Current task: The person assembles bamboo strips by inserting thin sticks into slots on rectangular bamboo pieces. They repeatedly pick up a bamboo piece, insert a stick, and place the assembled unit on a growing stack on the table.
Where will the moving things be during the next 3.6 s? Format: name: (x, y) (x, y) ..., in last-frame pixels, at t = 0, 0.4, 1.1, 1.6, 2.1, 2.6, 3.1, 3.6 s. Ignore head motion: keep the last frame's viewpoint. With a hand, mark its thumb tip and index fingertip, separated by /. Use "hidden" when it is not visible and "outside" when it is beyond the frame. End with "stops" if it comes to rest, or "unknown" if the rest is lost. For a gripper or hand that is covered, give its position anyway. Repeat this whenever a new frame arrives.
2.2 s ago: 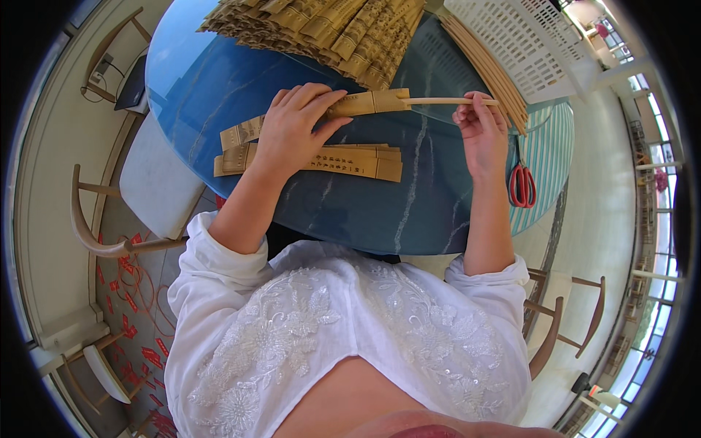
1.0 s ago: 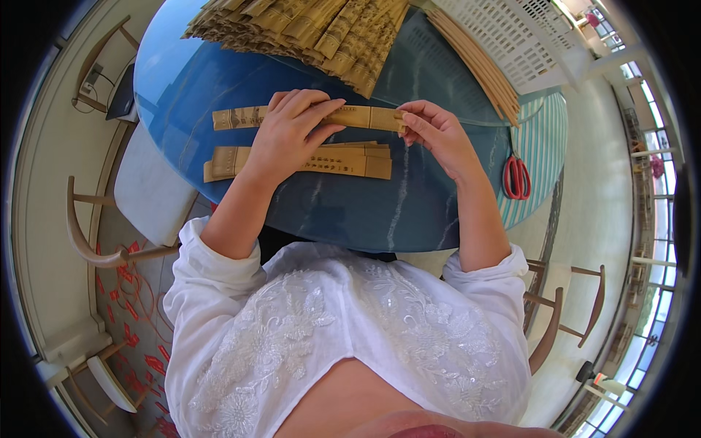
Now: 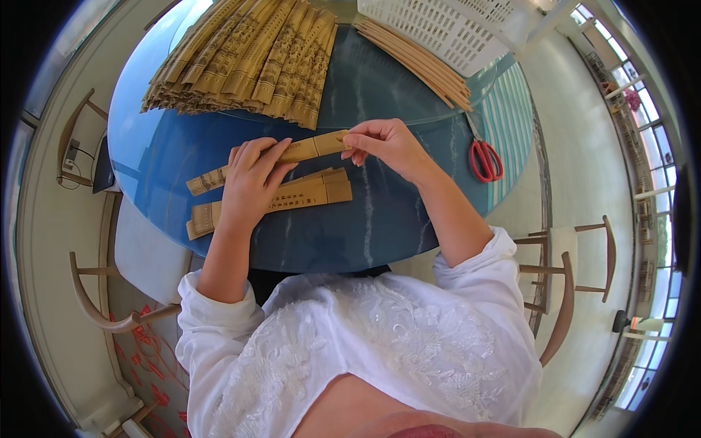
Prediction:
light wooden chopstick: hidden hidden hidden (427, 55) (433, 97) (409, 100) (348, 111) (341, 110)
light wooden chopstick: hidden hidden hidden (398, 93) (367, 119) stops
right hand: (349, 136)/(342, 138) (437, 93)/(442, 83) (438, 93)/(443, 92) (480, 73)/(472, 69) (502, 82)/(490, 82) (479, 80)/(472, 68) (376, 109)/(375, 77) (376, 109)/(373, 89)

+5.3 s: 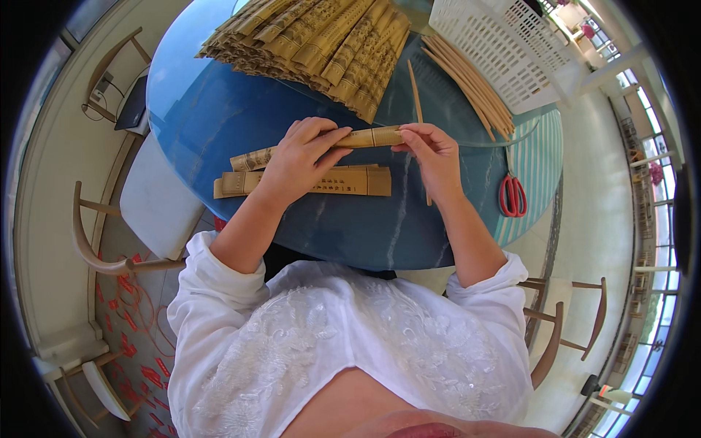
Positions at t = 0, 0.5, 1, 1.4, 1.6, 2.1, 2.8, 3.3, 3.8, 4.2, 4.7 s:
printed brown paper chopstick sleeve: (318, 143) (326, 132) (350, 71) outside outside hidden hidden hidden hidden hidden hidden
printed brown paper chopstick sleeve: (312, 181) (312, 181) (312, 181) (312, 181) (312, 181) (314, 179) (301, 165) (290, 178) stops
light wooden chopstick: (421, 123) (421, 123) (421, 123) (422, 128) (422, 131) (422, 135) (490, 116) (450, 125) (448, 133) stops
left hand: (341, 151)/(346, 128) (338, 147)/(342, 119) (298, 96)/(289, 74) (280, 9)/outside (287, 14)/outside (330, 201)/(333, 177) (316, 161)/(313, 160) (306, 174)/(302, 163) (353, 189)/(357, 177) (354, 184)/(356, 177) (355, 178)/(353, 173)
right hand: (403, 134)/(396, 120) (417, 122)/(406, 117) (449, 107)/(439, 98) (409, 127)/(413, 113) (409, 130)/(414, 113) (417, 132)/(413, 119) (478, 114)/(465, 98) (460, 115)/(446, 111) (444, 130)/(435, 127) stops

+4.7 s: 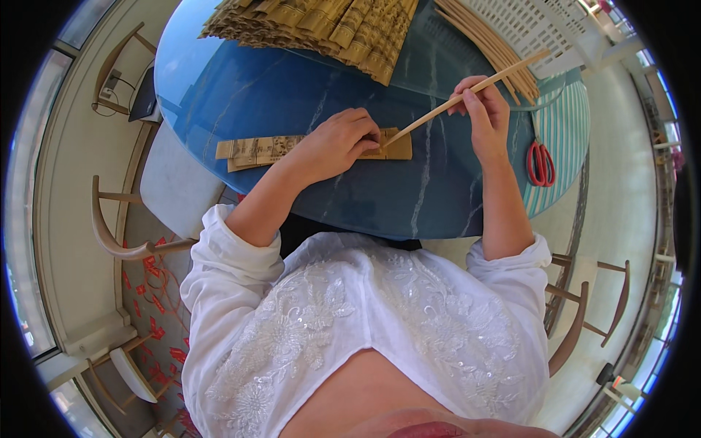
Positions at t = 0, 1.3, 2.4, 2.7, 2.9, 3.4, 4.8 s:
printed brown paper chopstick sleeve: (300, 146) (316, 106) (315, 108) (316, 109) (315, 111) (319, 113) (340, 101)
light wooden chopstick: (467, 94) (456, 95) (408, 106) (417, 103) (412, 104) (409, 109) hidden
left hand: (374, 143)/(372, 139) (357, 118)/(352, 83) (357, 118)/(354, 87) (359, 119)/(356, 87) (361, 122)/(360, 91) (362, 126)/(361, 95) (344, 112)/(345, 87)
right hand: (463, 91)/(454, 88) (442, 98)/(430, 88) (421, 101)/(415, 102) (436, 97)/(423, 95) (429, 98)/(417, 96) (419, 104)/(401, 107) (515, 87)/(519, 83)

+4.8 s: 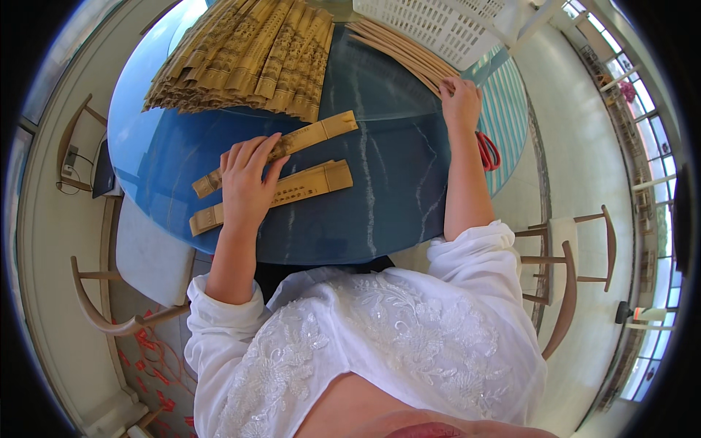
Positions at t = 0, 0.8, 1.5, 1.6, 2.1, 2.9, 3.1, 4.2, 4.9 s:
printed brown paper chopstick sleeve: (278, 148) (271, 147) (269, 145) (270, 145) (275, 146) (279, 146) (282, 150) (312, 122) (215, 24)
light wooden chopstick: hidden (444, 19) (426, 88) (423, 88) (371, 100) (364, 107) (362, 118) hidden hidden
left hand: (284, 157)/(279, 134) (281, 155)/(272, 131) (281, 155)/(271, 130) (282, 155)/(273, 130) (285, 157)/(277, 131) (286, 157)/(279, 133) (290, 160)/(284, 136) (274, 153)/(266, 128) (198, 85)/(205, 55)
right hand: (443, 87)/(445, 81) (491, 66)/(486, 71) (501, 72)/(492, 76) (500, 71)/(491, 76) (424, 74)/(418, 76) (388, 85)/(354, 94) (368, 106)/(345, 119) (394, 84)/(388, 91) (391, 81)/(378, 82)

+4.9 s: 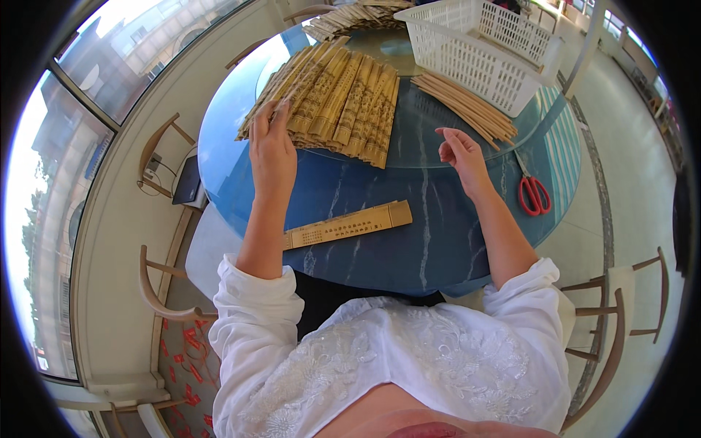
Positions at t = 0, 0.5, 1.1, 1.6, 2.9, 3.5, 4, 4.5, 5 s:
light wooden chopstick: hidden hidden hidden hidden (472, 103) (460, 134) (442, 163) (440, 167) (432, 174)
left hand: (285, 128)/(290, 104) (303, 104)/(296, 91) (349, 242)/(348, 220) (345, 235)/(346, 220) (336, 234)/(336, 222) (334, 247)/(328, 224) (284, 253)/(275, 236) (268, 244)/(267, 244) (271, 248)/(272, 244)
right hand: (446, 132)/(437, 132) (448, 138)/(447, 130) (484, 137)/(490, 130) (486, 136)/(490, 134) (510, 113)/(507, 114) (516, 117)/(506, 124) (486, 120)/(477, 126) stops

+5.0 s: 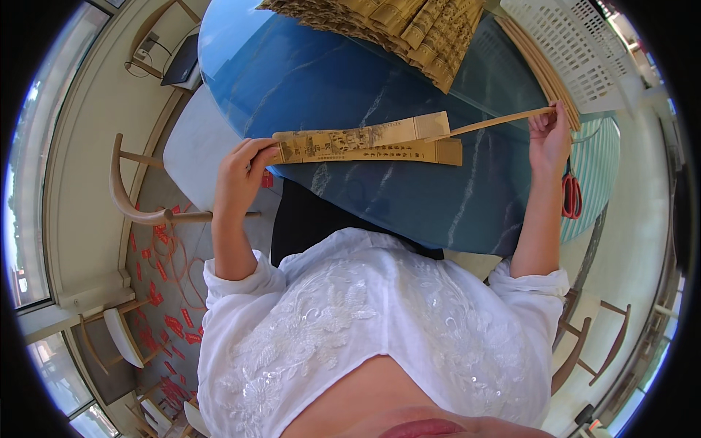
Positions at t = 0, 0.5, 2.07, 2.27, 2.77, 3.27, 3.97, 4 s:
printed brown paper chopstick sleeve: (361, 139) (356, 143) (347, 146) (346, 146) (345, 150) (340, 150) (358, 110) (358, 110)
light wooden chopstick: (486, 123) (505, 131) (507, 123) (506, 123) (503, 120) (475, 113) (477, 98) (477, 99)
left hand: (273, 149)/(274, 143) (276, 132)/(274, 119) (419, 144)/(420, 138) (418, 141)/(419, 135) (417, 131)/(416, 125) (413, 123)/(412, 119) (409, 115)/(404, 86) (410, 115)/(405, 86)
right hand: (562, 102)/(550, 104) (568, 103)/(557, 109) (578, 108)/(565, 110) (578, 107)/(565, 109) (584, 113)/(569, 112) (532, 99)/(518, 101) (556, 100)/(543, 99) (557, 100)/(544, 101)

